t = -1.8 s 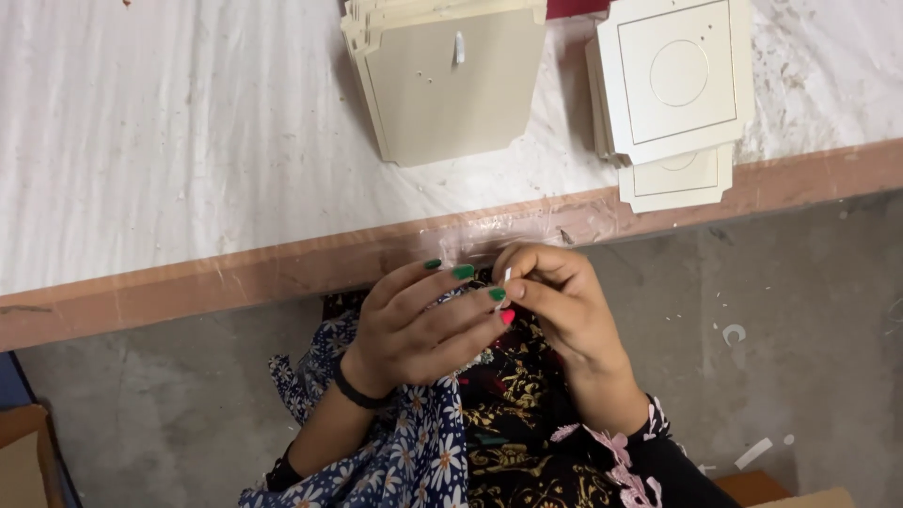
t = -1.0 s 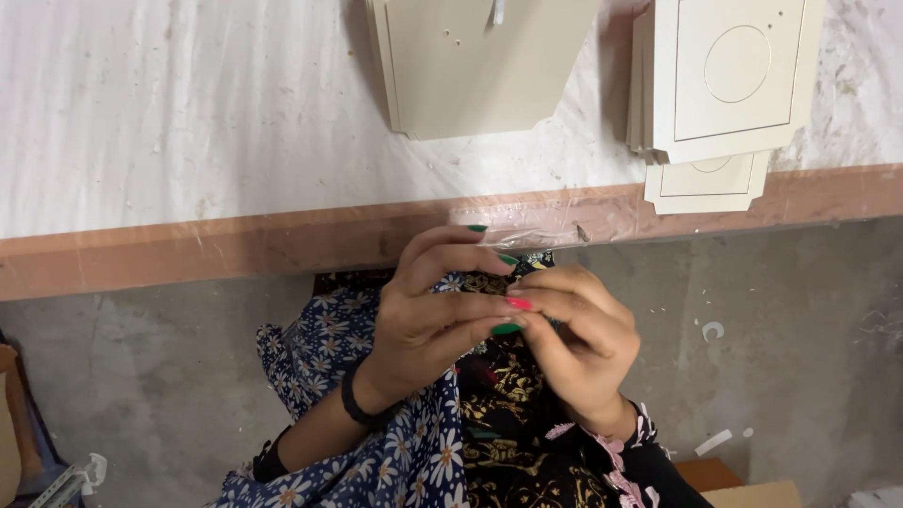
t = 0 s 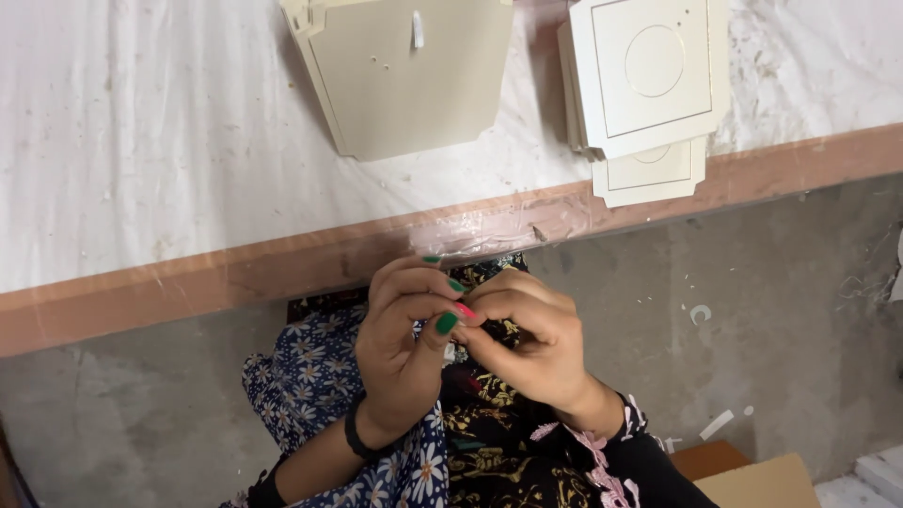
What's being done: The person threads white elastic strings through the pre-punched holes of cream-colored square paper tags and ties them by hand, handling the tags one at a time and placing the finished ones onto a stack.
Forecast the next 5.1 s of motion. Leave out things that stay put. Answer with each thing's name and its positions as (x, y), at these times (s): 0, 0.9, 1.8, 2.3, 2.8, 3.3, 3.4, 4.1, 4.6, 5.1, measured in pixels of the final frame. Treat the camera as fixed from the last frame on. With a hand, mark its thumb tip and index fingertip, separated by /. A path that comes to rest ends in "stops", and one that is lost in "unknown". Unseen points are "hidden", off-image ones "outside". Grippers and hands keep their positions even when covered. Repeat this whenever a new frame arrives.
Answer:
white elastic string: (460, 319) (846, 69) (815, 185) (523, 324) (442, 301) (447, 307) (447, 308) (444, 311) (485, 300) (492, 303)
cream square paper tag: (653, 62) (704, 126) (681, 189) (485, 258) (485, 248) (486, 251) (492, 252) (473, 257) (482, 277) (491, 281)
left hand: (458, 316)/(463, 308) (416, 317)/(412, 289) (458, 312)/(456, 284) (420, 285)/(405, 242) (424, 305)/(425, 281) (431, 308)/(423, 291) (427, 311)/(420, 294) (432, 317)/(422, 300) (432, 318)/(427, 300) (443, 329)/(447, 316)
right hand: (460, 327)/(471, 312) (844, 67)/(813, 92) (770, 174)/(777, 175) (501, 300)/(508, 294) (449, 304)/(458, 297) (448, 313)/(457, 296) (446, 321)/(454, 287) (451, 322)/(441, 294) (492, 305)/(492, 305) (502, 302)/(500, 306)

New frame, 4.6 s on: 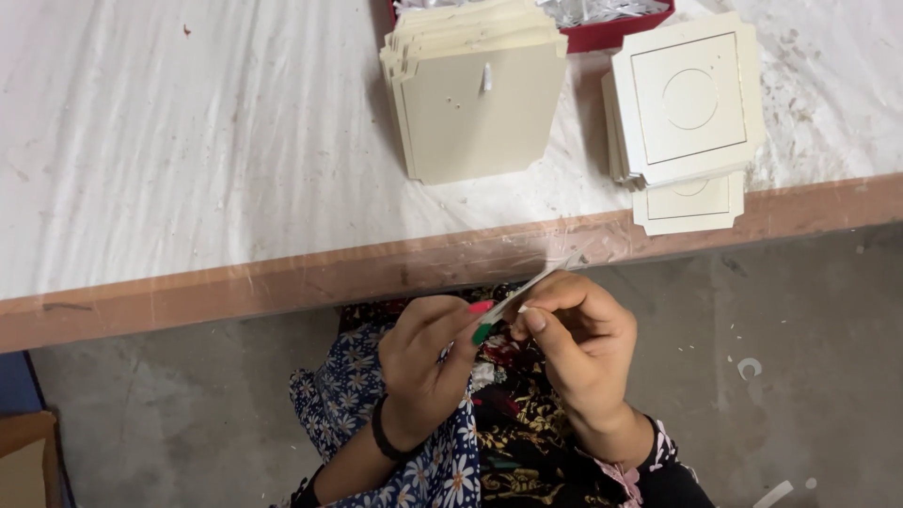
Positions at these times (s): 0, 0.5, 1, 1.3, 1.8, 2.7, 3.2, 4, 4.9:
white elastic string: (523, 309) (532, 311) (531, 308) (523, 316) (522, 317) (501, 315) (505, 322) (495, 335) hidden
cream square paper tag: (519, 294) (529, 295) (494, 267) (474, 263) (477, 250) (510, 265) (511, 267) (454, 267) (456, 144)
left hand: (475, 326)/(472, 306) (485, 335)/(491, 318) (503, 351)/(513, 333) (490, 354)/(500, 338) (517, 342)/(501, 314) (483, 310)/(472, 307) (495, 320)/(486, 312) (481, 334)/(470, 327) (514, 266)/(495, 198)
right hand: (530, 314)/(531, 314) (539, 312)/(538, 315) (550, 311)/(540, 305) (540, 320)/(528, 306) (534, 325)/(533, 323) (515, 317)/(514, 310) (515, 324)/(513, 317) (500, 351)/(509, 336) (492, 98)/(499, 94)

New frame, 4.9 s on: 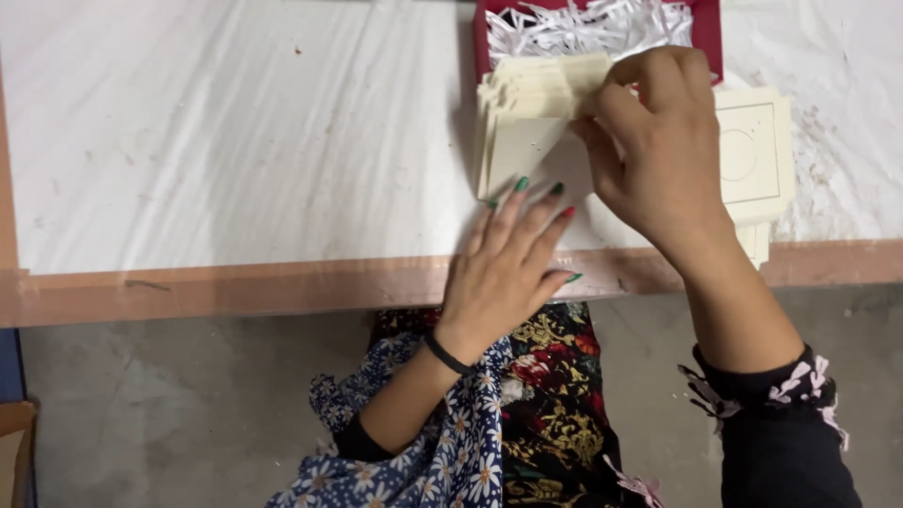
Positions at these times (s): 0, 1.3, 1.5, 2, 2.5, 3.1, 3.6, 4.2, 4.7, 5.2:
cream square paper tag: (543, 158) (565, 147) stops
white elastic string: hidden hidden hidden hidden (679, 7) (559, 288) (566, 300) (584, 306) (575, 317) (574, 324)
left hand: (570, 274)/(562, 210) (564, 269)/(557, 202) (568, 269)/(556, 204) (563, 272)/(557, 208) (563, 270)/(554, 212) (551, 297)/(546, 278) (557, 326)/(550, 324) (571, 344)/(583, 342) (564, 328)/(566, 321) (564, 329)/(559, 325)
right hand: (587, 121)/(597, 118) (710, 19)/(700, 7) (693, 20)/(683, 15) (668, 31)/(680, 23) (683, 23)/(684, 9) (573, 301)/(572, 292) (594, 302)/(582, 278) (586, 300)/(578, 297) (567, 323)/(566, 310) (567, 335)/(561, 317)

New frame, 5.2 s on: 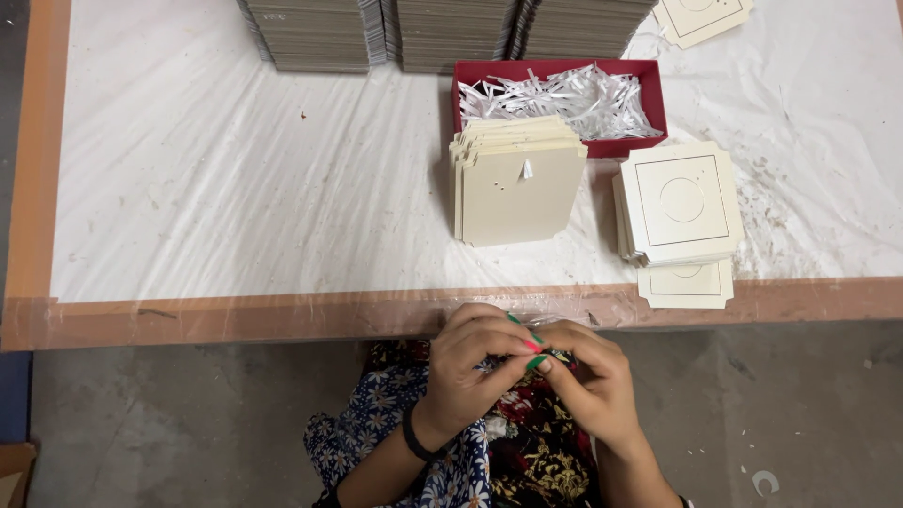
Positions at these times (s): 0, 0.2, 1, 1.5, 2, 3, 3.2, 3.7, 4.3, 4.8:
white elastic string: (543, 351) (539, 361) (683, 170) (688, 141) (692, 114) (737, 128) (729, 122) (806, 138) (556, 338) (516, 334)
cream square paper tag: (681, 199) (681, 199) (681, 199) (666, 199) (670, 201) (677, 208) (675, 202) (714, 228) (529, 316) (542, 302)
cream square paper tag: hidden hidden hidden hidden hidden (661, 169) (661, 169) (681, 164) (687, 153) (687, 153)
left hand: (533, 355)/(526, 349) (527, 352)/(504, 318) (495, 326)/(480, 295) (494, 326)/(482, 301) (490, 325)/(481, 301) (489, 329)/(481, 305) (488, 328)/(479, 305) (475, 329)/(468, 306) (480, 327)/(485, 300) (510, 339)/(506, 315)
right hand: (540, 363)/(534, 347) (536, 374)/(527, 351) (686, 185)/(689, 178) (666, 152)/(675, 149) (699, 135)/(699, 133) (743, 134)/(743, 134) (742, 118)/(737, 129) (809, 133)/(806, 141) (563, 333)/(567, 331) (521, 339)/(531, 332)

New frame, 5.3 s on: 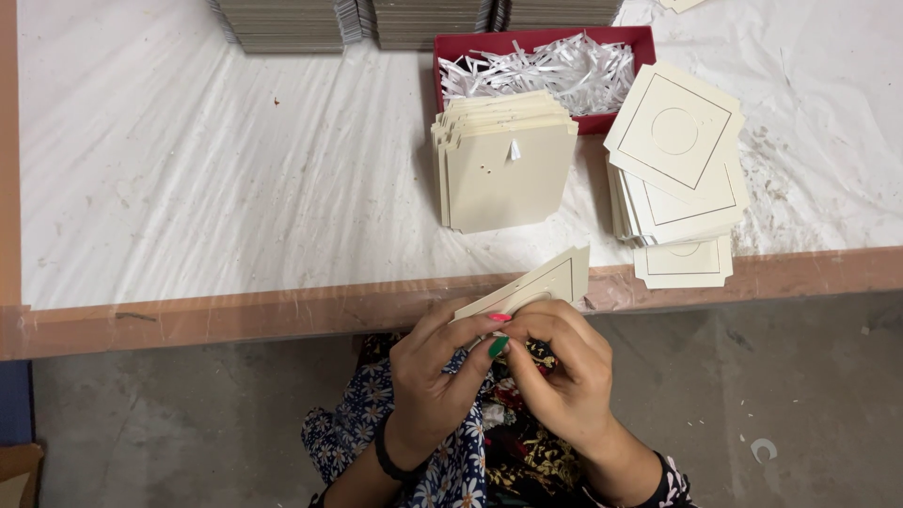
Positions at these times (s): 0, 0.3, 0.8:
white elastic string: (501, 333) (503, 334) (511, 348)
left hand: (500, 338)/(496, 314) (500, 337)/(496, 318) (502, 348)/(503, 333)
right hand: (508, 338)/(512, 330) (510, 339)/(514, 331) (518, 357)/(510, 335)

